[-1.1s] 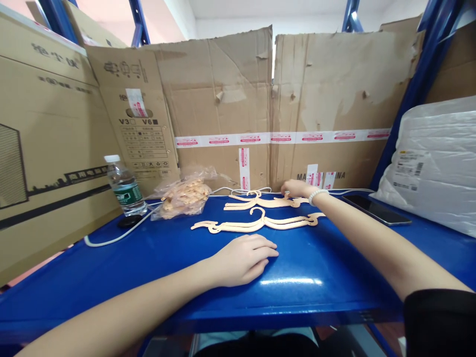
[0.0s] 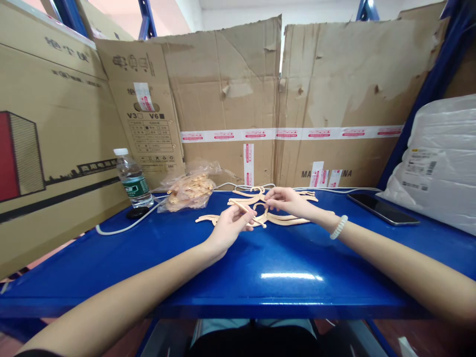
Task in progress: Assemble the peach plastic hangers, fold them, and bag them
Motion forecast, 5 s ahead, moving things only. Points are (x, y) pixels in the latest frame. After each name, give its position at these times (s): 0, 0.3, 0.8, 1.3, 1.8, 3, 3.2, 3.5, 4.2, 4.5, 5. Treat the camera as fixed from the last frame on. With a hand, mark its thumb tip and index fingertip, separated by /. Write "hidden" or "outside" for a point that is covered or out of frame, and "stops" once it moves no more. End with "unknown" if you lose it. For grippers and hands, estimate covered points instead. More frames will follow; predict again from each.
peach plastic hanger: (260, 199) (260, 198) (258, 194) (272, 213) (266, 214) (269, 210) (266, 205) (266, 197) (266, 212) (270, 214) (270, 213)
peach hanger end piece: (245, 208) (221, 193) (196, 203) (201, 210) (206, 212) (201, 212) (198, 212) (199, 213) (210, 218) stops
left hand: (258, 211)/(253, 214) (234, 190)/(228, 197) (226, 209)/(217, 205) (222, 220)/(219, 216) (222, 224)/(216, 223) (223, 224)/(212, 222) (222, 220)/(210, 219) (225, 219)/(223, 220) (242, 261)/(250, 249) (243, 260)/(250, 246) (230, 238)/(226, 215)
right hand: (265, 204)/(266, 204) (281, 204)/(279, 202) (281, 194)/(283, 193) (292, 215)/(288, 217) (295, 215)/(288, 213) (291, 224)/(285, 224) (290, 221)/(283, 221) (291, 214)/(285, 207) (287, 228)/(287, 232) (292, 226)/(292, 231) (289, 230)/(281, 214)

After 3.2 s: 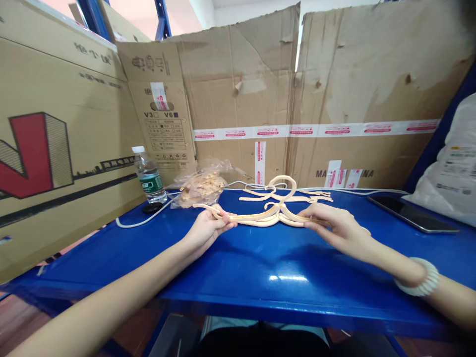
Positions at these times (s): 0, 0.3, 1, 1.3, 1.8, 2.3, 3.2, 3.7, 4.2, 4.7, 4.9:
peach plastic hanger: (281, 204) (281, 196) (279, 212) (284, 214) (284, 213) stops
peach hanger end piece: (211, 209) (212, 210) (224, 215) (224, 215) (224, 214) (219, 213) (222, 213) (221, 214) (223, 214) (227, 213) (227, 213)
left hand: (234, 218)/(223, 217) (237, 218)/(236, 219) (255, 261)/(263, 249) (256, 260)/(262, 246) (242, 236)/(237, 213) (237, 234)/(233, 213) (213, 219)/(214, 219) (212, 216)/(210, 219) (220, 221)/(224, 213) (225, 218)/(228, 213) (223, 218)/(225, 211)
right hand: (307, 223)/(299, 222) (307, 215)/(300, 208) (303, 230)/(302, 234) (308, 228)/(307, 233) (304, 232)/(295, 215) (298, 225)/(289, 211) (339, 221)/(335, 220) (336, 221)/(336, 222) (311, 223)/(302, 214) (314, 221)/(308, 216) (314, 222)/(307, 215)

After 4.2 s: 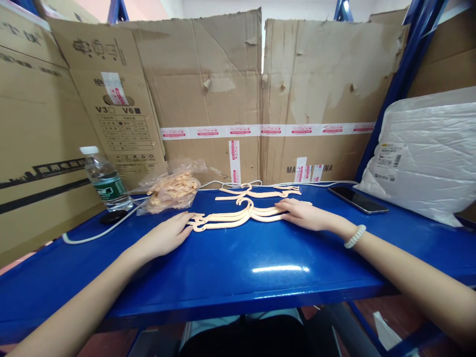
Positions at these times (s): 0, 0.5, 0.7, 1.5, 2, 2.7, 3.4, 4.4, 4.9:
peach hanger end piece: (286, 186) (286, 186) (286, 186) (286, 186) (286, 186) (289, 186) (290, 176) (199, 190) (186, 188)
left hand: (193, 224)/(198, 215) (198, 221)/(203, 214) (196, 221)/(199, 214) (193, 223)/(196, 218) (207, 231)/(214, 227) (248, 246)/(249, 248) (249, 247)/(256, 247) (211, 188)/(206, 196) (212, 192)/(207, 194)
right hand: (281, 216)/(274, 209) (283, 214)/(279, 210) (283, 215)/(278, 210) (292, 207)/(288, 207) (294, 201)/(291, 201) (295, 187)/(289, 187) (295, 178)/(292, 181) (270, 196)/(267, 195) (269, 188)/(270, 190)

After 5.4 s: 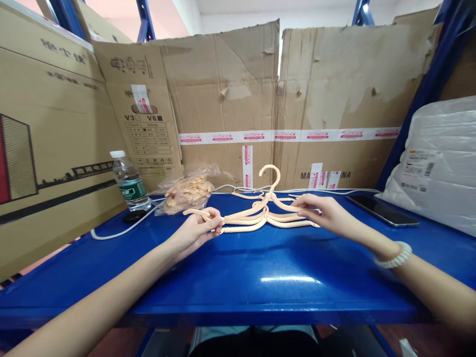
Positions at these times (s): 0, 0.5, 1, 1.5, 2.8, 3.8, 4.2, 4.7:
peach plastic hanger: (266, 221) (266, 221) (266, 221) (266, 221) (264, 232) (268, 226) stops
peach plastic hanger: (269, 197) (273, 207) (271, 213) (268, 216) (266, 214) (269, 214) stops
peach hanger end piece: (202, 213) (204, 218) (207, 219) (202, 217) (213, 218) (212, 219) (207, 220) (207, 220)
left hand: (224, 222)/(218, 222) (222, 224)/(214, 228) (223, 229)/(216, 231) (223, 227)/(212, 228) (238, 265)/(249, 256) (236, 261)/(243, 255) (161, 206)/(161, 203) (144, 217)/(146, 213)
right hand: (298, 213)/(294, 210) (298, 215)/(298, 216) (299, 216)/(296, 218) (298, 218)/(296, 219) (295, 239)/(297, 241) (299, 234)/(298, 232) (297, 230)/(298, 230) (296, 224)/(300, 226)

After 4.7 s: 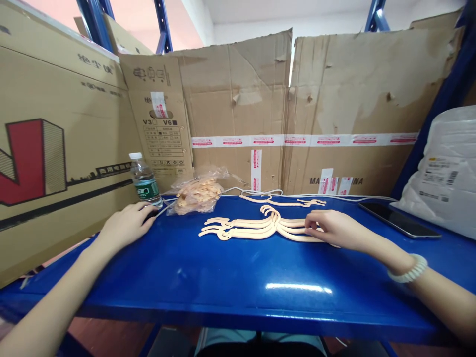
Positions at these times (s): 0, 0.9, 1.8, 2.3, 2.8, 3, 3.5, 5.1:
peach plastic hanger: (270, 199) (270, 199) (270, 199) (270, 199) (271, 200) (273, 191) (285, 199) (275, 199)
peach hanger end piece: (310, 201) (316, 199) (312, 182) (237, 213) (216, 202) (214, 198) (216, 196) (212, 200)
left hand: (157, 216)/(158, 212) (232, 221)/(236, 223) (252, 240)/(259, 242) (255, 221)/(248, 227) (235, 205)/(231, 209) (232, 205)/(229, 205) (231, 205)/(224, 203) (230, 211)/(223, 207)
right hand: (306, 229)/(309, 232) (318, 199)/(309, 195) (323, 189)/(323, 191) (254, 219)/(256, 231) (289, 206)/(286, 207) (297, 197)/(293, 197) (306, 210)/(300, 208) (300, 214)/(292, 212)

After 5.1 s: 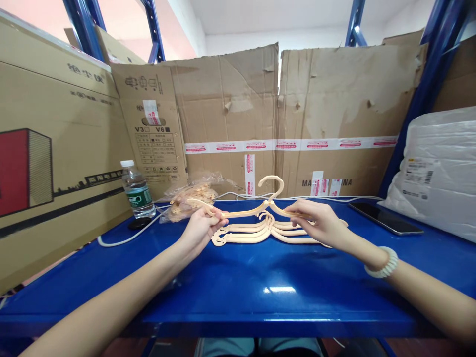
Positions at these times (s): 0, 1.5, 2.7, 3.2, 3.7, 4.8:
peach plastic hanger: (271, 234) (275, 236) (271, 232) (272, 229) (267, 219) (267, 218)
peach plastic hanger: (270, 228) (274, 231) (270, 226) (271, 224) (267, 215) (266, 214)
peach plastic hanger: (271, 224) (275, 227) (271, 222) (272, 220) (269, 212) (268, 212)
peach plastic hanger: (272, 220) (277, 223) (273, 218) (274, 216) (271, 209) (269, 209)
peach plastic hanger: (269, 203) (277, 220) (274, 216) (275, 213) (271, 206) (269, 206)
peach hanger end piece: hidden (214, 228) (214, 223) (215, 221) (215, 215) hidden
peach hanger end piece: (207, 206) (216, 225) (215, 220) (216, 219) (217, 213) hidden
small black oval device: (140, 223) (140, 223) hidden (75, 267) hidden hidden
left hand: (225, 216)/(218, 213) (246, 259)/(250, 243) unknown
right hand: (292, 217)/(285, 215) (281, 241)/(280, 222) (278, 234)/(277, 219) (278, 233)/(276, 217) (272, 221)/(273, 210) (291, 210)/(286, 210)

